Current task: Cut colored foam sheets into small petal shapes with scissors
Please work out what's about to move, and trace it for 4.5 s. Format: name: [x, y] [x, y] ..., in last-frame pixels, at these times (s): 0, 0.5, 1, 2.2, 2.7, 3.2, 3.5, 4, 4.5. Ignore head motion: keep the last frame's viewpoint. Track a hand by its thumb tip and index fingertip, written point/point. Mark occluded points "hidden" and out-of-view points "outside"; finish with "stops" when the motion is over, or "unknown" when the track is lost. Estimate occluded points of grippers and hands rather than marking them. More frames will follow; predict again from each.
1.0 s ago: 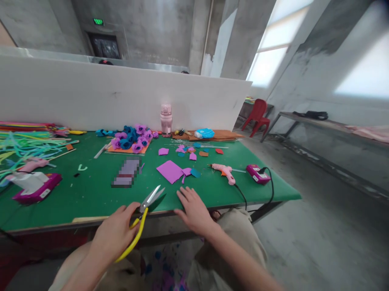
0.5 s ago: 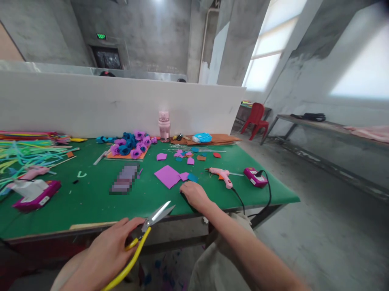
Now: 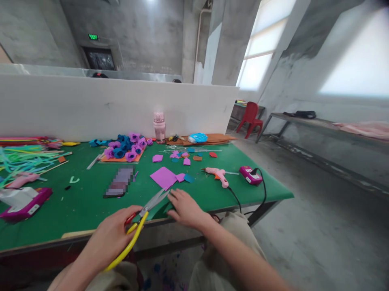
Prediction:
scissors with red and yellow handles: [142, 214] [158, 209] [162, 203] [162, 203] [162, 203] [162, 203] [157, 206] [189, 201] [233, 180]
purple foam sheet: [163, 178] [163, 178] [163, 178] [163, 178] [166, 176] [162, 167] [170, 161] [175, 200] [197, 177]
blue foam petal: [189, 179] [188, 176] [197, 166] [186, 168] [187, 164] stops
small purple foam petal: [180, 177] [180, 177] [180, 177] [182, 170] [187, 161] stops
left hand: [139, 228]/[142, 216] [153, 215]/[157, 209] [164, 193]/[172, 186] [189, 165]/[188, 166] [167, 170]/[171, 168] [160, 166]/[161, 163] [161, 163]/[169, 160] [159, 194]/[175, 196] [189, 183]/[195, 182]
right hand: [170, 215]/[166, 204] [190, 180]/[188, 180] [197, 169]/[195, 170] [190, 172]/[187, 168] [193, 174]/[189, 174] [175, 188]/[172, 186] [154, 231]/[149, 208] [193, 201]/[189, 200] [231, 181]/[228, 182]

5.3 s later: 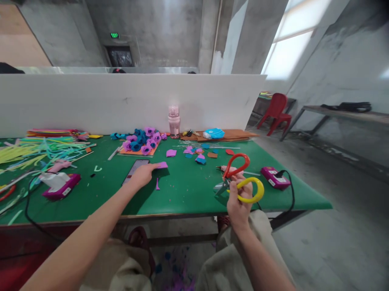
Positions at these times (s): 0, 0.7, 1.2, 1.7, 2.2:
scissors with red and yellow handles: [234, 182] [242, 183] [240, 185] [224, 180] [194, 170]
purple foam sheet: [160, 166] [182, 180] [202, 193] [188, 211] [173, 175]
right hand: [233, 182]/[231, 184] [238, 184]/[235, 185] [237, 186]/[234, 186] [221, 184]/[220, 186] [196, 176]/[192, 176]

